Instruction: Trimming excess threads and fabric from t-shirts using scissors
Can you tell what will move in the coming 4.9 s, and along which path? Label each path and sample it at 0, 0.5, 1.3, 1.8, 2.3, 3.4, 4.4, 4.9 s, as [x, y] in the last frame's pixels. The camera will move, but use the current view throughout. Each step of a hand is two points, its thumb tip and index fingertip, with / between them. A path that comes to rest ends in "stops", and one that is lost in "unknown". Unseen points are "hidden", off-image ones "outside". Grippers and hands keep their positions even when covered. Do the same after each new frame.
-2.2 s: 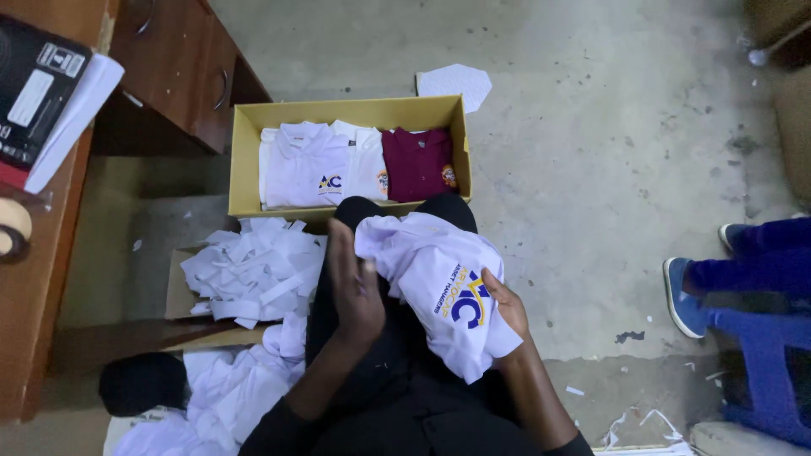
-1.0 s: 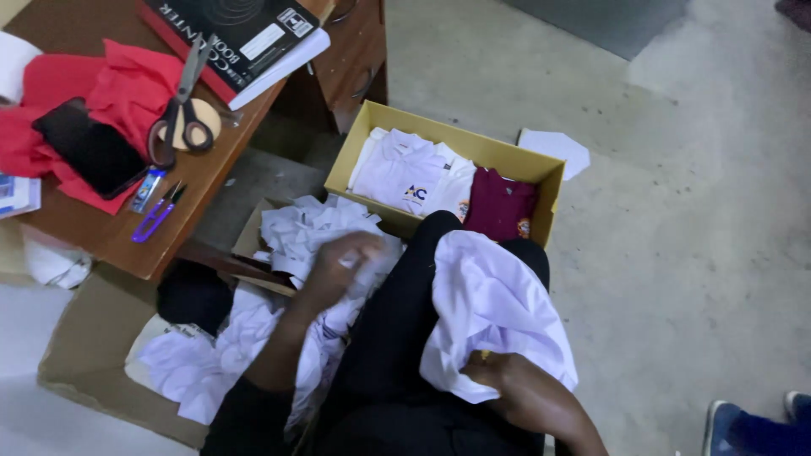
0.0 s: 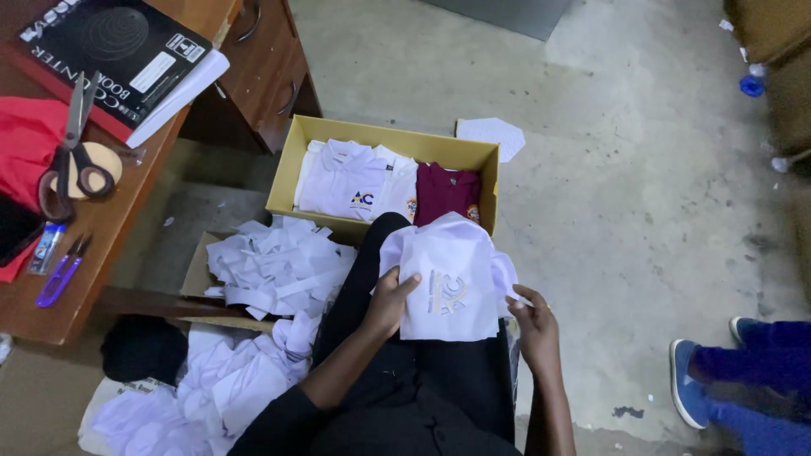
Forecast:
large black-handled scissors: [72, 149] [72, 149] [74, 143] outside [407, 350] [425, 337] [435, 320] [412, 320]
white embroidery backing offcut: [450, 298] [458, 276] [443, 298] [458, 301] [506, 276] [500, 295] [474, 316] [490, 330]
left hand: [422, 276]/[420, 267] [444, 328]/[451, 291] [105, 169]/[73, 182] [78, 186]/[72, 186] [390, 389]/[389, 380] [397, 383]/[388, 375] [419, 363]/[414, 356] [368, 313]/[378, 302]
right hand: [515, 304]/[509, 289] [444, 302]/[444, 292] [430, 298]/[436, 289] [447, 302]/[448, 302] [498, 273]/[494, 268] [482, 302]/[481, 297] [450, 328]/[453, 308] [530, 311]/[483, 302]

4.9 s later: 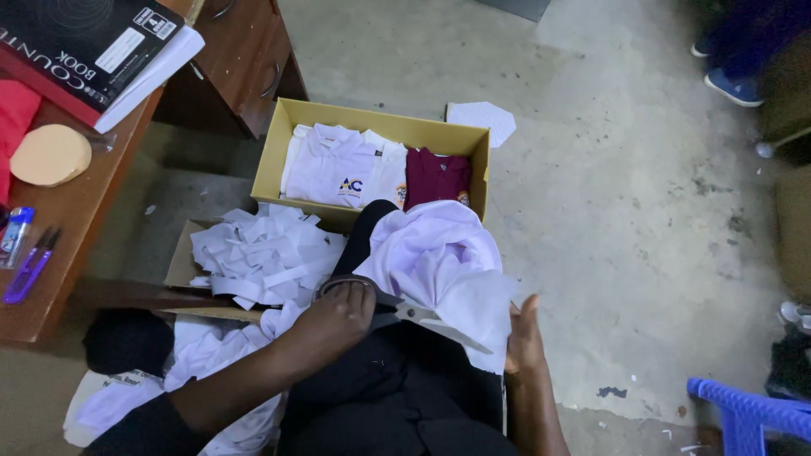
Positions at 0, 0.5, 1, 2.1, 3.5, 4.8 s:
white embroidered t-shirt: [431, 257] [451, 249] [445, 252] [436, 253] [446, 265] [437, 255]
large black-handled scissors: [399, 310] [415, 332] [430, 328] [445, 319] [396, 236] [420, 343]
white embroidery backing offcut: [479, 317] [539, 303] [542, 312] [502, 330] [509, 358] [497, 307]
left hand: [355, 303]/[364, 292] [379, 356]/[379, 346] [415, 350]/[404, 347] [415, 347]/[416, 332] [425, 292]/[410, 288] [391, 379]/[390, 371]
right hand: [519, 296]/[472, 289] [529, 303]/[531, 283] [529, 311]/[526, 282] [482, 328]/[486, 289] [523, 355]/[512, 342] [509, 291]/[504, 289]

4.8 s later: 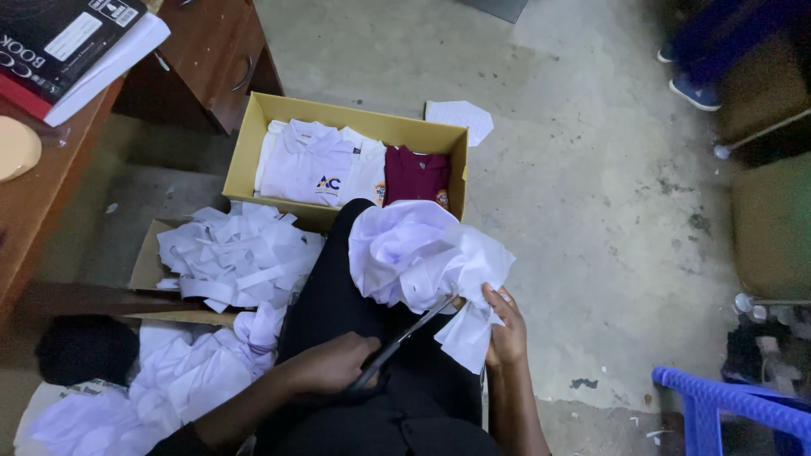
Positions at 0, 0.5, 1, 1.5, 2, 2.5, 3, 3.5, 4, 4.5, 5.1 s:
white embroidered t-shirt: [416, 253] [412, 255] [411, 258] [409, 259] [406, 256] [410, 258] [412, 257] [408, 259] [402, 258] stops
large black-handled scissors: [399, 342] [402, 334] [417, 332] [418, 338] [414, 321] [394, 317] [398, 344] [395, 348] [397, 338] [398, 334] [392, 319]
white embroidery backing offcut: [475, 304] [483, 307] [479, 317] [472, 318] [469, 319] [477, 335] [458, 339] [448, 343] [428, 351] [427, 351] [404, 339]
left hand: [370, 378]/[369, 370] [381, 376]/[375, 358] [392, 376]/[386, 355] [394, 381]/[383, 364] [375, 349]/[372, 344] [348, 327]/[354, 315] [360, 377]/[358, 363] [354, 383]/[354, 374] [358, 377]/[357, 364] [355, 374]/[357, 360] [370, 364]/[364, 349]
right hand: [487, 288]/[482, 286] [473, 307]/[475, 312] [471, 317]/[462, 321] [461, 320]/[469, 329] [456, 321]/[464, 325] [471, 311]/[468, 299] [451, 329]/[453, 313] [440, 332]/[446, 304] [421, 329]/[427, 309] [418, 327]/[429, 302] [393, 338]/[391, 326]

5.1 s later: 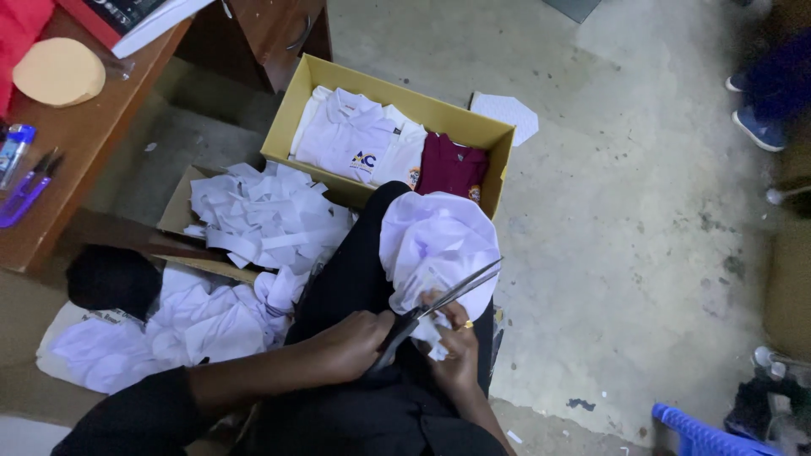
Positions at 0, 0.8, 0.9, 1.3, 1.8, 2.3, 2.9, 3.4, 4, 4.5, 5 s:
white embroidered t-shirt: [438, 251] [425, 252] [428, 252] [426, 248] [446, 277] [482, 294] [455, 291] [453, 271] [442, 279] [436, 274] [429, 249]
large black-handled scissors: [421, 312] [267, 185] [260, 203] [301, 182] [445, 201] [456, 295] [393, 210] [423, 257] [359, 180] [351, 175] [405, 76]
white embroidery backing offcut: [432, 334] [279, 224] [276, 223] hidden hidden hidden hidden hidden hidden hidden hidden
long white backing strip: hidden hidden hidden hidden hidden hidden hidden [499, 269] [440, 289] [429, 277] [499, 252]
left hand: [392, 352]/[389, 336] [271, 210]/[259, 206] [258, 221]/[242, 215] [319, 201]/[309, 196] [431, 257]/[437, 246] [439, 350]/[427, 338] [373, 240]/[371, 225] [453, 293]/[448, 267] [374, 240]/[373, 228] [356, 235]/[351, 224] [427, 140]/[421, 137]
right hand: [421, 331]/[421, 319] [463, 266]/[456, 259] [460, 272]/[454, 266] [409, 289]/[413, 288] [438, 304]/[437, 288] [481, 283]/[484, 277] [565, 307]/[556, 320] [501, 285]/[512, 286] [514, 316]/[509, 341] [529, 291]/[520, 272] [524, 300]/[508, 295]

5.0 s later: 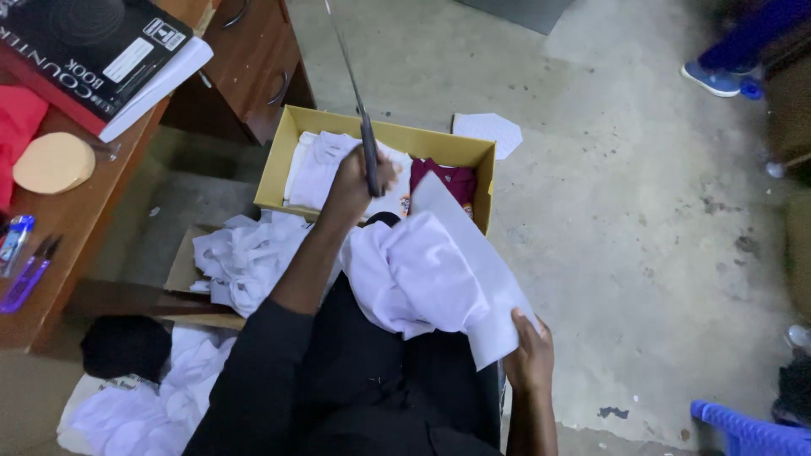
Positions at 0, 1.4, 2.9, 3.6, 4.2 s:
white embroidered t-shirt: [416, 276] [427, 300] [406, 294] stops
large black-handled scissors: [364, 120] [403, 375] [368, 350] [354, 382] [367, 369]
long white backing strip: [484, 269] [510, 276] [442, 287] [442, 290] [435, 299]
left hand: [394, 175]/[388, 172] [376, 419]/[370, 414] [320, 371]/[323, 368] [328, 428]/[320, 423] [339, 417]/[332, 413]
right hand: [515, 313]/[500, 309] [517, 295]/[491, 288] [446, 313]/[442, 324] [423, 340]/[439, 357] [410, 353]/[426, 367]

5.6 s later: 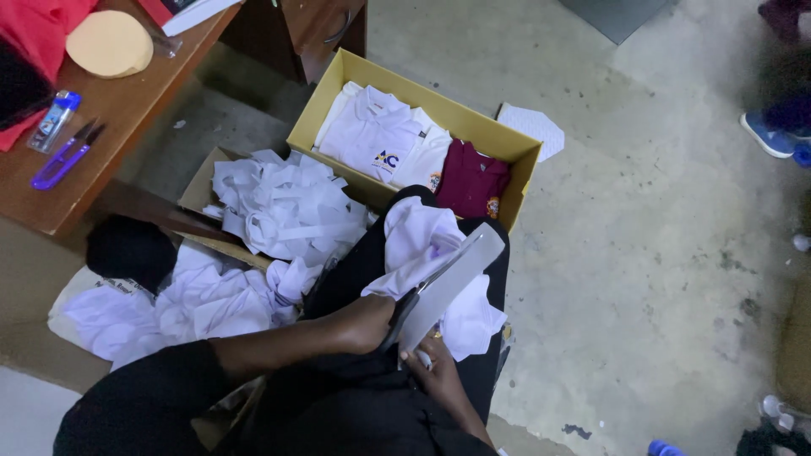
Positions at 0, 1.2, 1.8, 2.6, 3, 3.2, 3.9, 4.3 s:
white embroidered t-shirt: [433, 263] [435, 259] [447, 250] [432, 270] [447, 272] [462, 275] [440, 266] [441, 255]
large black-handled scissors: [418, 291] [447, 301] [402, 232] [252, 190] [380, 243] [415, 250] [441, 182] [408, 343]
long white backing strip: [450, 286] [467, 318] [453, 296] [276, 188] hidden hidden hidden hidden
left hand: [396, 330]/[384, 331] [413, 329]/[412, 319] [412, 293]/[414, 289] [264, 203]/[253, 211] [389, 270]/[387, 268] [438, 284]/[429, 285] [446, 228]/[428, 207] [378, 375]/[372, 369]
right hand: [402, 356]/[406, 358] [455, 315]/[467, 344] [481, 272]/[482, 292] [464, 200]/[478, 191] [540, 246]/[547, 248] [524, 299]/[554, 287] [485, 324]/[493, 327] [522, 295]/[508, 280]

